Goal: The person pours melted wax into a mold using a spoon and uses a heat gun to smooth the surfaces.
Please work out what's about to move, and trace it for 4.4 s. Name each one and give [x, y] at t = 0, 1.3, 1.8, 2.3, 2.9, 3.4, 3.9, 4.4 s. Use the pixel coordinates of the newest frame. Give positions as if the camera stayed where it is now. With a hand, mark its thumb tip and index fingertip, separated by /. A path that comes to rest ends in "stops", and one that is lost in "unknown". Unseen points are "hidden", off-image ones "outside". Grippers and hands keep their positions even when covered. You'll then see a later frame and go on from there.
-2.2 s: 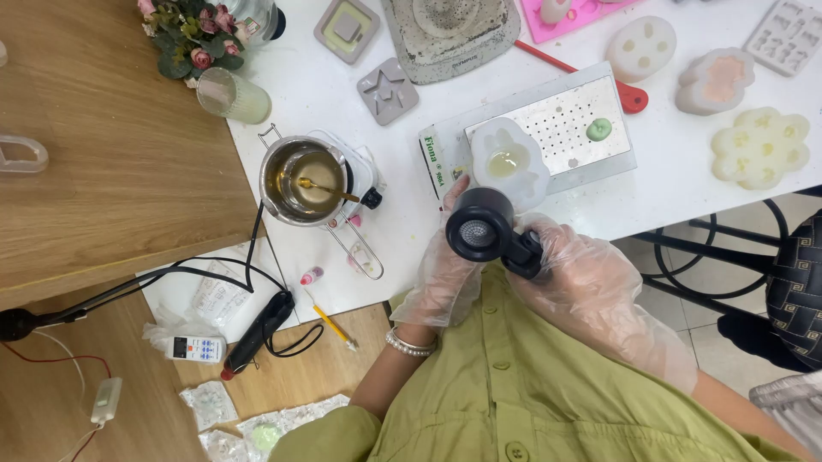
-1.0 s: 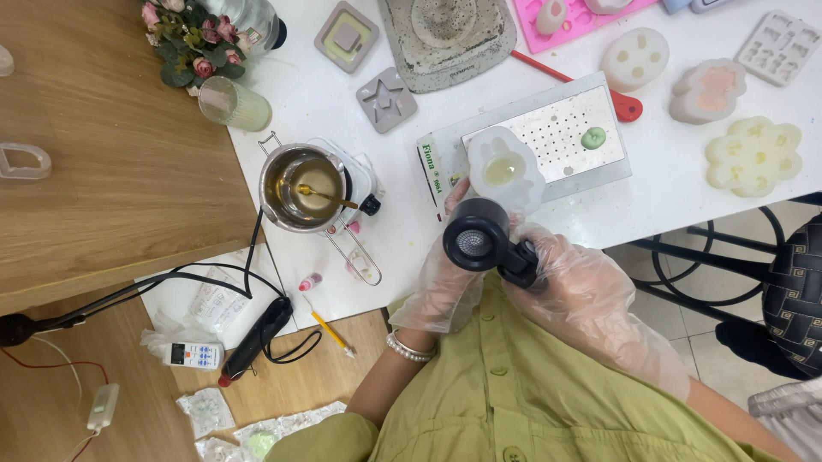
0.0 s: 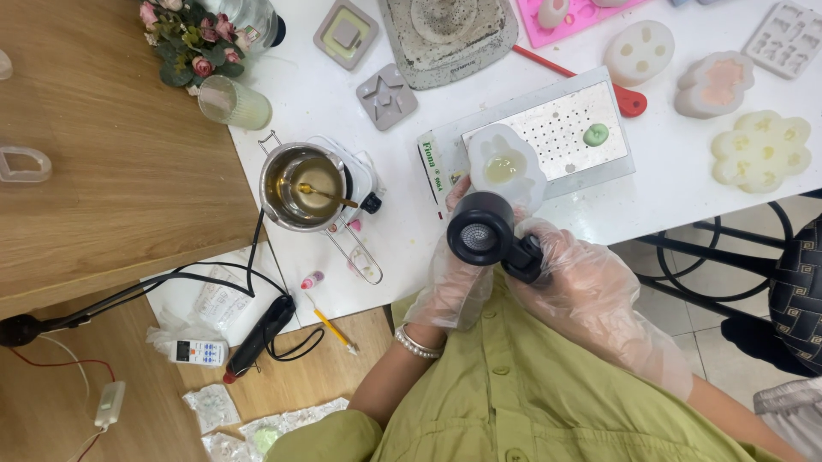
black handheld blower: [496, 239] [512, 236] [551, 200] [554, 154] [518, 113] [527, 108] [526, 112] [521, 123]
left hand: [519, 222]/[506, 190] [504, 228]/[508, 214] [485, 222]/[455, 175] [485, 220]/[457, 186] [475, 244]/[480, 229] [459, 248]/[469, 246] [434, 211]/[444, 184] [427, 215]/[443, 188]
right hand: [514, 266]/[519, 227] [521, 278]/[535, 242] [535, 244]/[557, 217] [535, 204]/[563, 183] [525, 166]/[532, 131] [539, 159]/[546, 121] [541, 165]/[544, 121] [541, 172]/[544, 129]

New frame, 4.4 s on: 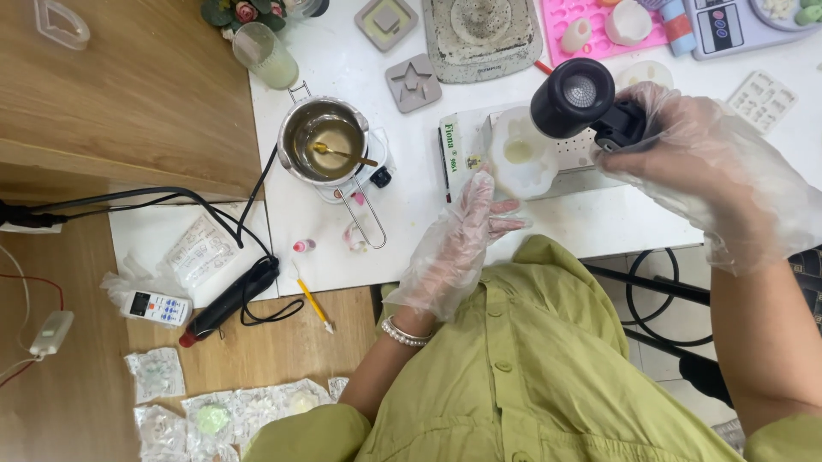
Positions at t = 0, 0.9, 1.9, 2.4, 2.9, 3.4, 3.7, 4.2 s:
black handheld blower: [588, 108] [579, 219] [517, 232] [565, 190] [574, 233] [577, 182] [662, 190] [803, 244]
left hand: [483, 182]/[490, 165] [479, 186]/[495, 184] [485, 196]/[500, 187] [482, 188]/[505, 199] [494, 188]/[510, 187] [493, 186]/[496, 177] [492, 192]/[475, 170] [508, 196]/[481, 171]
right hand: [599, 161]/[610, 119] [563, 254]/[582, 230] [527, 264]/[541, 232] [553, 234]/[572, 208] [559, 270]/[580, 246] [555, 224]/[580, 199] [624, 226]/[638, 196] [772, 267]/[762, 204]

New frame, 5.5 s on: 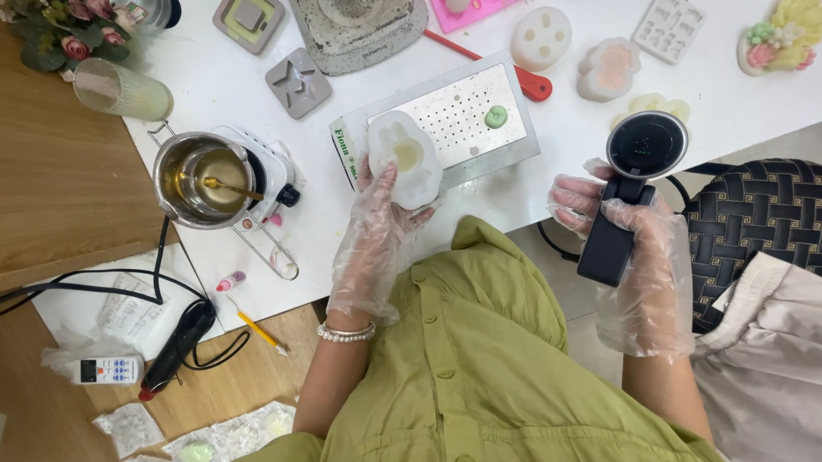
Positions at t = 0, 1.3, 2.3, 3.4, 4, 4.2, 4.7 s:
black handheld blower: [629, 193] [545, 160] [340, 289] stops
white silicone bunny mold: [405, 158] [322, 243] [157, 304] [178, 261] [178, 263] [174, 275] [162, 293]
long gold spoon: [234, 189] [234, 189] [218, 196] [237, 225] [224, 227] [219, 187] [210, 201]
left hand: [388, 164]/[364, 153] [260, 261]/[310, 230] [84, 348]/[121, 302] [101, 296]/[153, 255] [102, 298]/[152, 258] [96, 312]/[144, 269] [90, 330]/[132, 290]
right hand: [615, 209]/[597, 167] [540, 174]/[571, 160] [208, 224]/[233, 244] [237, 248]/[252, 265] [223, 272]/[233, 285] [215, 222]/[222, 243] [199, 219]/[210, 239]

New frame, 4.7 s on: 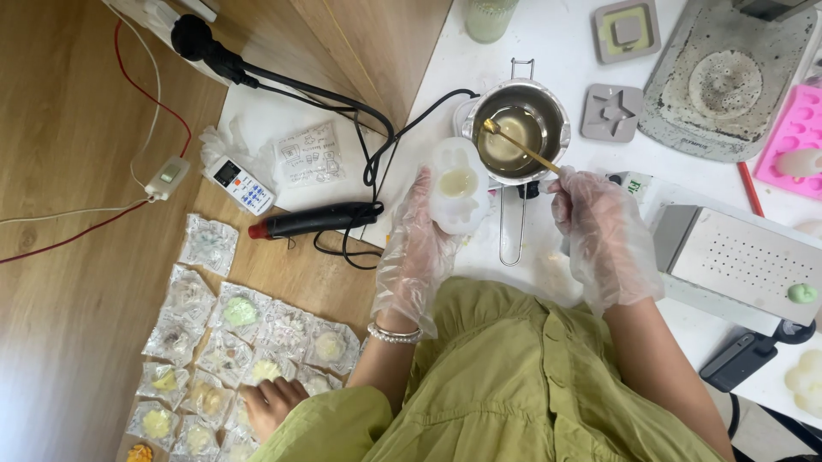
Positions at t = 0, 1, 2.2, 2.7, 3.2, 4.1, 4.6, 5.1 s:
white silicone bunny mold: [457, 186] [481, 172] [451, 175] [464, 168] [458, 173] [456, 173] [467, 168] [453, 172]
long gold spoon: [524, 149] [525, 195] [534, 163] [512, 187] [545, 149] [546, 154] [510, 180] [541, 148]
left hand: [419, 170]/[450, 165] [443, 155]/[475, 150] [413, 164]/[441, 154] [425, 153]/[454, 144] [420, 161]/[446, 152] [418, 160]/[447, 150] [427, 155]/[453, 145] [413, 160]/[443, 151]
right hand: [565, 168]/[556, 189] [575, 249]/[565, 256] [583, 196]/[570, 212] [566, 236]/[551, 241] [588, 183]/[563, 205] [612, 190]/[603, 208] [570, 232]/[557, 235] [585, 169]/[574, 182]

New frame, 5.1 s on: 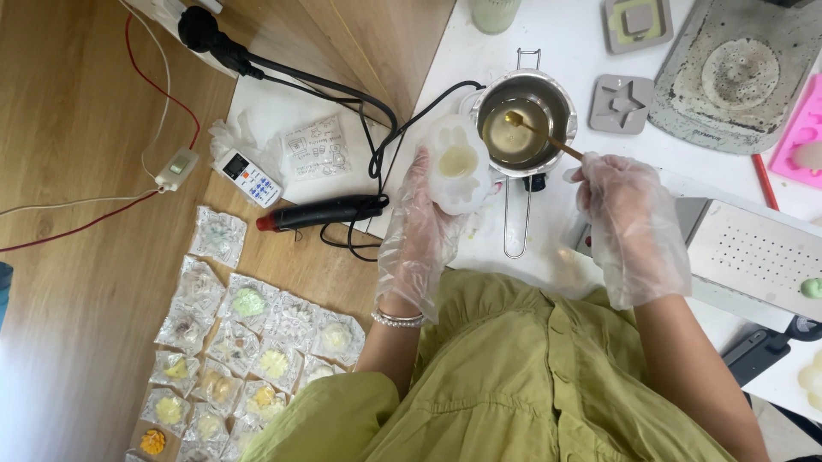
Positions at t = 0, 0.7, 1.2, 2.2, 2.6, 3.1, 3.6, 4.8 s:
long gold spoon: [546, 137] [538, 138] [510, 167] [527, 144] [531, 150] [511, 170] [547, 135] [504, 168]
left hand: [417, 150]/[448, 142] [419, 148]/[448, 139] [428, 143]/[459, 133] [413, 149]/[450, 141] [416, 143]/[445, 135] [425, 139]/[457, 131] [422, 142]/[450, 132] [418, 137]/[454, 125]
right hand: [591, 159]/[580, 173] [599, 166]/[590, 179] [566, 217]/[554, 225] [570, 168]/[567, 176] [597, 182]/[588, 197] [560, 227]/[549, 234] [590, 163]/[570, 187] [559, 216]/[545, 220]

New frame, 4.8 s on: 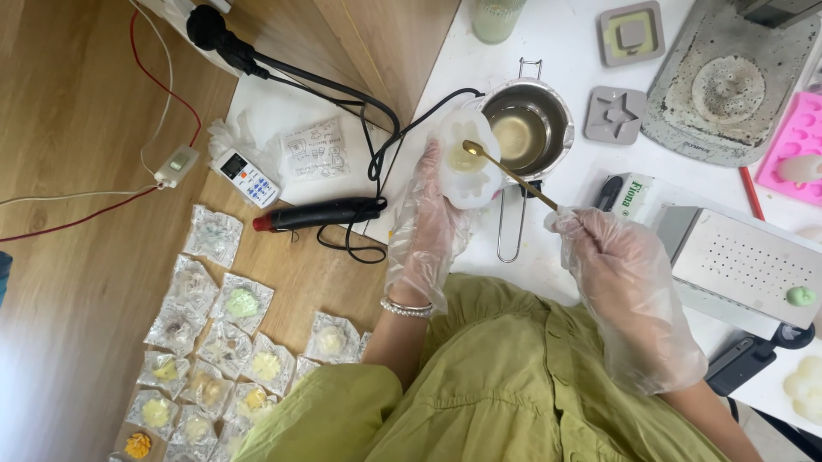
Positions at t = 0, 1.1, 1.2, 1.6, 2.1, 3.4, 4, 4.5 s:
long gold spoon: [511, 176] [539, 148] [543, 149] [531, 167] [531, 168] [525, 178] [571, 144] [541, 152]
left hand: [426, 142]/[461, 131] [419, 149]/[452, 144] [419, 148]/[454, 140] [429, 145]/[459, 135] [429, 145]/[460, 135] [432, 152]/[461, 141] [429, 151]/[456, 139] [422, 151]/[448, 147]
right hand: [565, 225]/[551, 228] [585, 168]/[577, 182] [592, 172]/[580, 192] [603, 204]/[587, 221] [596, 215]/[579, 223] [595, 205]/[580, 223] [637, 197]/[608, 211] [583, 171]/[569, 190]

